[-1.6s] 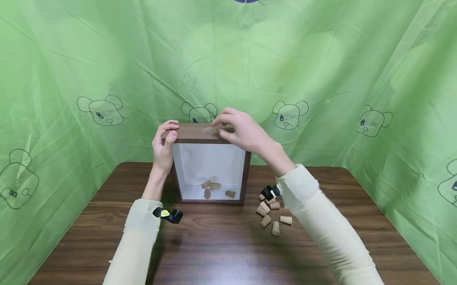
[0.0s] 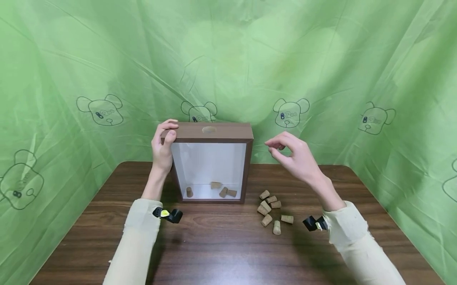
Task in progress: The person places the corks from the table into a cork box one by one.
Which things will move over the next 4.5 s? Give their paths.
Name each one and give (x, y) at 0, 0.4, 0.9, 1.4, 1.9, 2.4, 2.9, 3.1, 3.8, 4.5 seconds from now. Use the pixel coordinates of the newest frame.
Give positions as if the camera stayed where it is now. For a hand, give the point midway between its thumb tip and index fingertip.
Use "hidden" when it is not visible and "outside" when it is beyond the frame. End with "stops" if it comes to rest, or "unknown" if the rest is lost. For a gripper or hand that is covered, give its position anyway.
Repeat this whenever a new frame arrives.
tan wine cork: (276, 204) (276, 204) (276, 204) (276, 204) (276, 206) (278, 207) (278, 201) (278, 196) (278, 158) (264, 137)
right hand: (269, 148) (273, 158) (277, 173) (275, 191) (277, 204) (278, 208) (278, 202) (279, 196) (279, 161) (268, 139)

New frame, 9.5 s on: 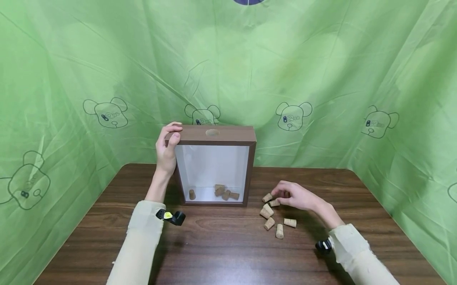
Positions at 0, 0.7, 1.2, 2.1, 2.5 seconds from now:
tan wine cork: (274, 203) (275, 203) (274, 199) (285, 173) (285, 158)
right hand: (274, 199) (275, 205) (275, 200) (288, 174) (289, 160)

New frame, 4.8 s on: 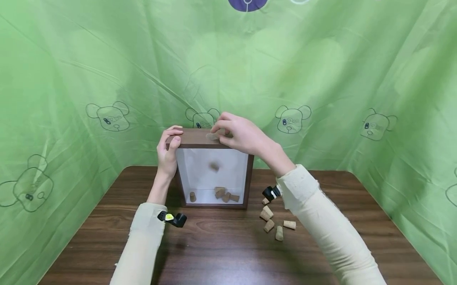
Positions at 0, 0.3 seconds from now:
right hand: (214, 136) (224, 136)

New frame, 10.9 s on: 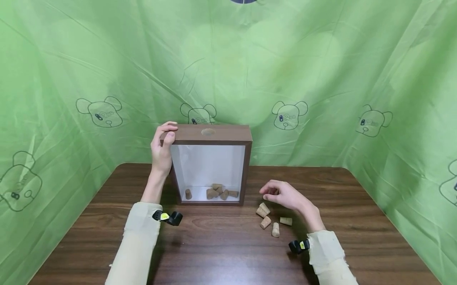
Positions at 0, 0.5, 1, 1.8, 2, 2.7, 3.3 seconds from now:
pale wine cork: (264, 208) (264, 208) (264, 208) (263, 185) (264, 175) (256, 153) (229, 133)
right hand: (262, 196) (262, 202) (262, 209) (263, 185) (264, 178) (257, 157) (230, 137)

